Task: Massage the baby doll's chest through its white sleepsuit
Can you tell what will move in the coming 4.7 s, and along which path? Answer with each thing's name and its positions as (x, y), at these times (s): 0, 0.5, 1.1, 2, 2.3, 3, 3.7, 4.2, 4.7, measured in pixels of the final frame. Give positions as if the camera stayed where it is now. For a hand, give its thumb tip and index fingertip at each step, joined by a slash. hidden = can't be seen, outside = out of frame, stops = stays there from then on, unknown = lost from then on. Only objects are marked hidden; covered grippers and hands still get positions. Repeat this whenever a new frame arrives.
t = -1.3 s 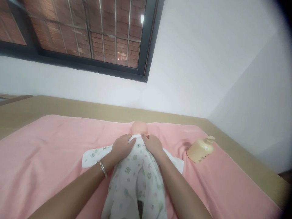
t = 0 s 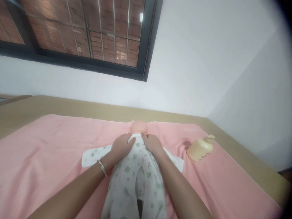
baby doll in white sleepsuit: (136, 165) (137, 163) (136, 160) (136, 163) (136, 163) (136, 163) (137, 163) (136, 157) (147, 143)
left hand: (135, 137)/(134, 140) (134, 137)/(132, 140) (159, 183)/(160, 184) (159, 183)/(158, 184) (158, 184)/(160, 183) (159, 183)/(160, 184) (160, 183)/(163, 184) (160, 182)/(167, 179) (183, 160)/(186, 165)
right hand: (143, 133)/(144, 142) (143, 133)/(144, 141) (138, 137)/(137, 125) (130, 146)/(128, 133) (128, 148)/(126, 139) (129, 145)/(129, 137) (132, 142)/(131, 137) (131, 140)/(131, 134) (161, 123)/(155, 117)

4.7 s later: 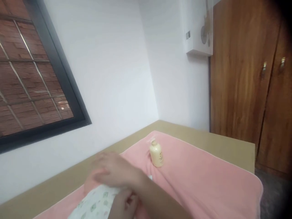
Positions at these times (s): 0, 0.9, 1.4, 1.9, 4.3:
baby doll in white sleepsuit: (103, 206) (100, 211) stops
left hand: (137, 194)/(143, 195) (141, 140)/(152, 141) (107, 170)/(121, 161) (61, 218)/(80, 190) outside/(76, 196)
right hand: (96, 177)/(91, 173) (145, 138)/(151, 136) (92, 183)/(100, 155) outside outside/(63, 207)

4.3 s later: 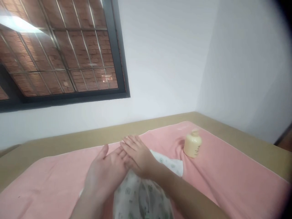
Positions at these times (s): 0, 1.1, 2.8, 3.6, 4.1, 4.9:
baby doll in white sleepsuit: (138, 182) (128, 177) (129, 177) stops
right hand: (125, 160)/(120, 146) (125, 172)/(120, 166) (126, 170)/(124, 159) (123, 182)/(117, 170) (125, 175)/(118, 167) (124, 178)/(117, 173)

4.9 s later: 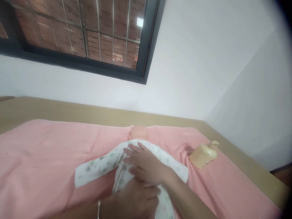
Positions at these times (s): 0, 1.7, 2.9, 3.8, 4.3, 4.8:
left hand: (157, 210)/(152, 209) (141, 146)/(134, 152) (140, 142)/(136, 152) (137, 142)/(136, 149) (140, 144)/(138, 152) (138, 143)/(136, 150)
right hand: (132, 169)/(123, 160) (142, 141)/(144, 150) (143, 138)/(145, 149) (143, 141)/(146, 153) (144, 141)/(145, 152) (144, 144)/(144, 153)

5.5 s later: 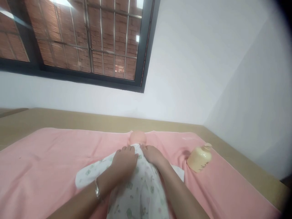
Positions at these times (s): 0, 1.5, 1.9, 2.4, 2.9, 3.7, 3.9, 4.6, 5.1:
left hand: (137, 156)/(135, 155) (135, 154)/(134, 158) (133, 155)/(133, 157) (134, 153)/(133, 157) (137, 147)/(134, 154) (137, 147)/(133, 152) (137, 147)/(133, 152) (137, 146)/(134, 151) (136, 149)/(133, 156)

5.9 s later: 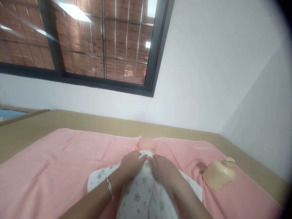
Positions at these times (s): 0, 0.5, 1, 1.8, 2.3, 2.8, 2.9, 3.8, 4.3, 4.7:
left hand: (145, 155)/(142, 163) (145, 159)/(143, 163) (144, 161)/(143, 163) (145, 161)/(144, 164) (146, 159)/(144, 164) (150, 156)/(146, 162) (149, 156)/(145, 162) (148, 155)/(145, 158) (148, 151)/(144, 153) (147, 152)/(143, 157)
right hand: (151, 155)/(151, 164) (152, 157)/(152, 165) (155, 155)/(154, 165) (154, 155)/(154, 164) (153, 156)/(154, 164) (152, 153)/(155, 161) (152, 153)/(154, 161) (152, 152)/(154, 162) (154, 149)/(154, 159) (150, 151)/(151, 159)

